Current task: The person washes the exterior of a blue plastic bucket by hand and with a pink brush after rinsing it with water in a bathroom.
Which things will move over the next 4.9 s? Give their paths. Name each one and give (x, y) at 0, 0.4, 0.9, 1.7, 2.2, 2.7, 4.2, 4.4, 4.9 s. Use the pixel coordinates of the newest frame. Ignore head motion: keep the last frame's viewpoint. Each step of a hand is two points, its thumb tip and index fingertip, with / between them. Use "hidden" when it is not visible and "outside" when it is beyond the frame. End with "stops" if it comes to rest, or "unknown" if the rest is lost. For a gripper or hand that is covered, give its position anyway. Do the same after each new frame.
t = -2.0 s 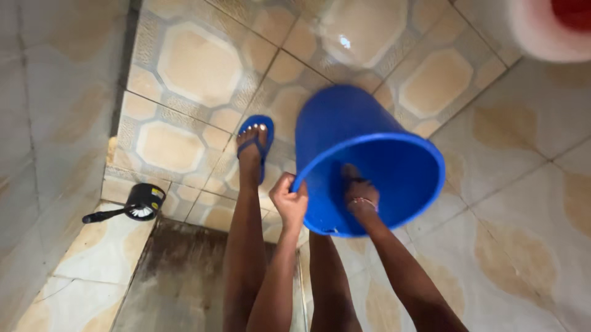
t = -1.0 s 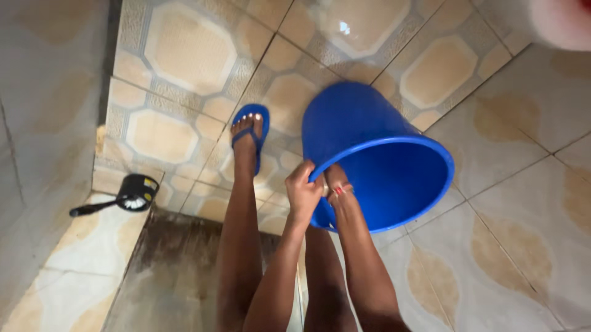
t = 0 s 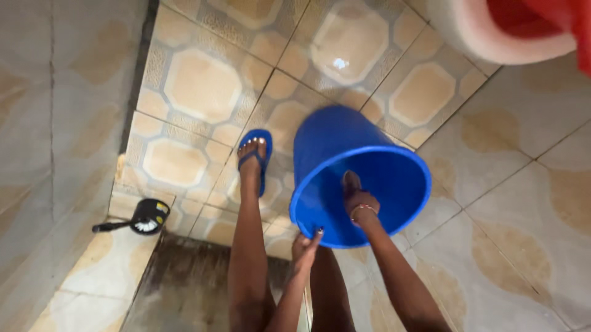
blue plastic bucket: (356, 177) (350, 161) (364, 170) (362, 173) (361, 180) (365, 175) (366, 167) (364, 167) (357, 172)
pink scrub brush: (353, 189) (320, 197) (336, 177) (348, 182) (314, 202) (317, 199) (313, 213) (341, 210) (311, 215)
left hand: (310, 211)/(296, 197) (285, 189)/(283, 197) (302, 184)/(296, 193) (309, 176)/(308, 174) (305, 201)/(302, 207) (309, 192)/(307, 193) (306, 181)/(306, 184) (303, 176)/(302, 179) (303, 199)/(300, 206)
right hand: (347, 185)/(352, 176) (311, 193)/(316, 178) (320, 172)/(319, 164) (327, 174)/(329, 164) (308, 169)/(307, 169) (313, 182)/(311, 179) (313, 187)/(311, 177) (334, 196)/(331, 184) (315, 198)/(314, 189)

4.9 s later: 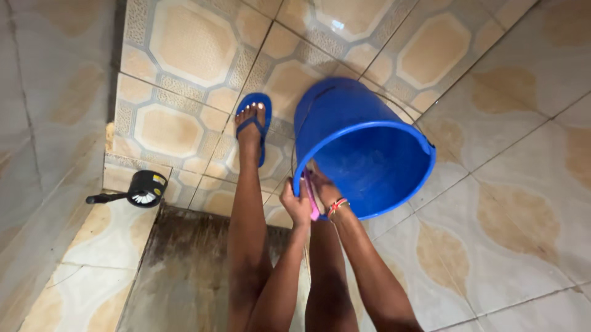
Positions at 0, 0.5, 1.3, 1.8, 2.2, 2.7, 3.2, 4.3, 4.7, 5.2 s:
blue plastic bucket: (360, 149) (373, 137) (373, 141) (360, 137) (366, 153) (370, 138) (375, 149) (372, 139) (382, 140) (384, 138)
pink scrub brush: (312, 196) (317, 192) (367, 183) (321, 182) (313, 185) (306, 164) hidden hidden hidden hidden
left hand: (303, 178)/(300, 185) (310, 155)/(309, 153) (320, 138)/(309, 137) (291, 165)/(287, 173) (303, 166)/(297, 169) (296, 164)/(295, 171) (299, 166)/(298, 174) (298, 153)/(295, 135) (302, 159)/(312, 130) (308, 163)/(308, 136)
right hand: (316, 178)/(315, 168) (321, 170)/(321, 155) (357, 180)/(364, 188) (322, 178)/(319, 172) (313, 168)/(311, 155) (301, 154)/(304, 150) (305, 142)/(310, 135) (297, 138)/(304, 123) (304, 130)/(311, 116) (308, 125)/(315, 113)

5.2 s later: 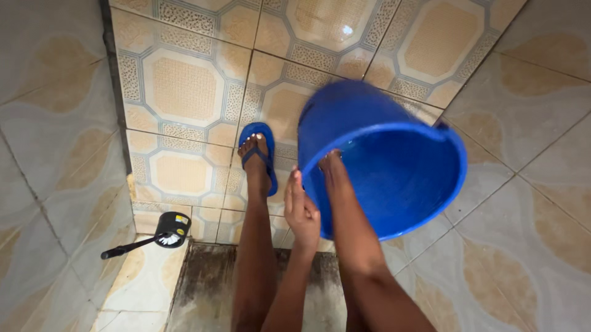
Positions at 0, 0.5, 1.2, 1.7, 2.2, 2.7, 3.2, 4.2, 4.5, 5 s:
blue plastic bucket: (377, 161) (357, 176) (363, 178) (361, 163) (370, 157) (378, 152) (386, 156) (372, 165) (380, 152) (383, 156)
pink scrub brush: hidden (327, 170) (346, 147) (359, 132) hidden hidden hidden hidden hidden hidden
left hand: (303, 197)/(296, 172) (285, 193)/(276, 173) (289, 196)/(282, 182) (288, 195)/(279, 183) (296, 194)/(281, 183) (302, 191)/(290, 180) (306, 191)/(295, 178) (292, 180)/(284, 162) (296, 183)/(290, 167) (300, 188)/(294, 171)
right hand: (310, 148)/(316, 134) (320, 171)/(316, 159) (291, 152)/(288, 143) (357, 156)/(364, 142) (336, 116)/(343, 106) (338, 111)/(344, 105) (342, 124)/(346, 124) (328, 140)/(333, 136) (333, 118)/(337, 114) (351, 90)/(356, 86)

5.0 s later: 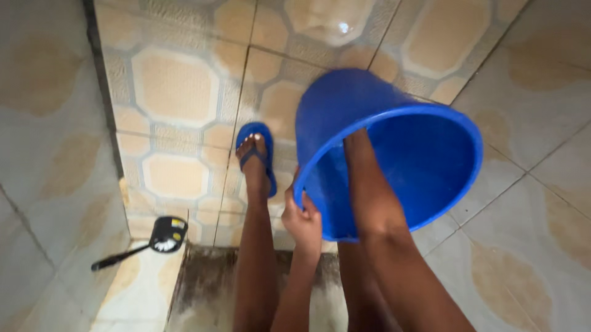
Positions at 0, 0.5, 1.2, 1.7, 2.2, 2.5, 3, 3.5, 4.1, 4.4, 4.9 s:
blue plastic bucket: (383, 157) (395, 142) (394, 147) (389, 149) (402, 146) (403, 145) (391, 135) (386, 141) (382, 149) (379, 145) (372, 175)
pink scrub brush: hidden (403, 99) hidden hidden hidden hidden hidden hidden hidden (355, 162) (338, 171)
left hand: (302, 192)/(295, 176) (311, 186)/(304, 179) (310, 190)/(305, 180) (309, 190)/(305, 180) (317, 191)/(312, 179) (319, 191)/(316, 182) (315, 183)/(310, 171) (309, 178)/(305, 163) (314, 176)/(309, 161) (311, 174)/(305, 152) (312, 175)/(320, 147)
right hand: (347, 95)/(352, 91) (375, 97)/(376, 97) (344, 134)/(346, 129) (347, 130)/(351, 127) (347, 129)/(350, 117) (365, 106)/(370, 98) (342, 92)/(348, 86) (344, 128)/(351, 121) (323, 137)/(331, 135) (350, 142)/(358, 137) (337, 183)/(366, 152)

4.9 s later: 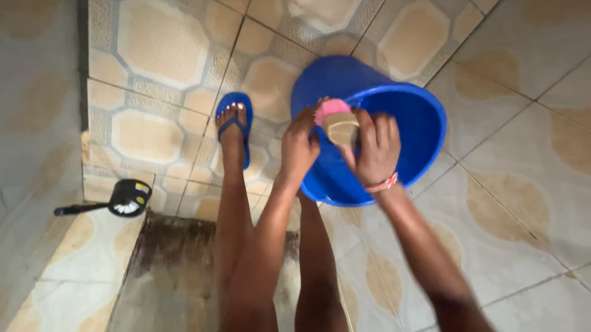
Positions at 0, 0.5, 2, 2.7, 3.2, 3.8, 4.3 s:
blue plastic bucket: (368, 132) (361, 136) (345, 134) (335, 142) (324, 145) (329, 143) (331, 141)
pink scrub brush: (339, 124) (348, 108) (387, 93) (349, 91) (379, 122) (378, 131) (367, 115)
left hand: (312, 132)/(323, 103) (304, 137)/(312, 111) (314, 102)/(324, 88) (315, 96)/(324, 79) (295, 107)/(299, 103) (307, 96)/(309, 85) (301, 98)/(309, 91)
right hand: (337, 136)/(366, 106) (361, 117)/(363, 92) (386, 93)/(394, 86) (356, 102)/(360, 90) (378, 124)/(388, 122) (377, 134)/(399, 132) (375, 127)/(382, 118)

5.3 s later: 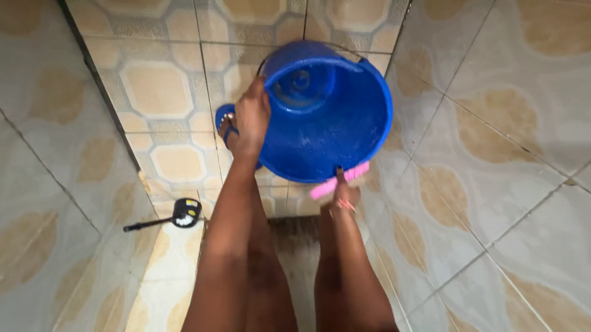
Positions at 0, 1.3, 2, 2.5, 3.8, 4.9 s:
blue plastic bucket: (322, 114) (297, 112) (327, 95) (315, 105) (283, 110) (283, 110)
pink scrub brush: (340, 181) (367, 189) (334, 198) (344, 198) (353, 199) (334, 202)
cream soap bar: hidden hidden hidden hidden (369, 113) (343, 195)
left hand: (263, 86)/(264, 79) (242, 137)/(244, 133) (233, 122)/(240, 119) (231, 119)/(239, 118) (360, 182)/(347, 152) (323, 179)/(325, 169)
right hand: (339, 172)/(343, 186) (363, 182)/(362, 179) (324, 201)/(324, 189) (342, 198)/(340, 186) (378, 116)/(366, 123) (333, 194)/(347, 164)

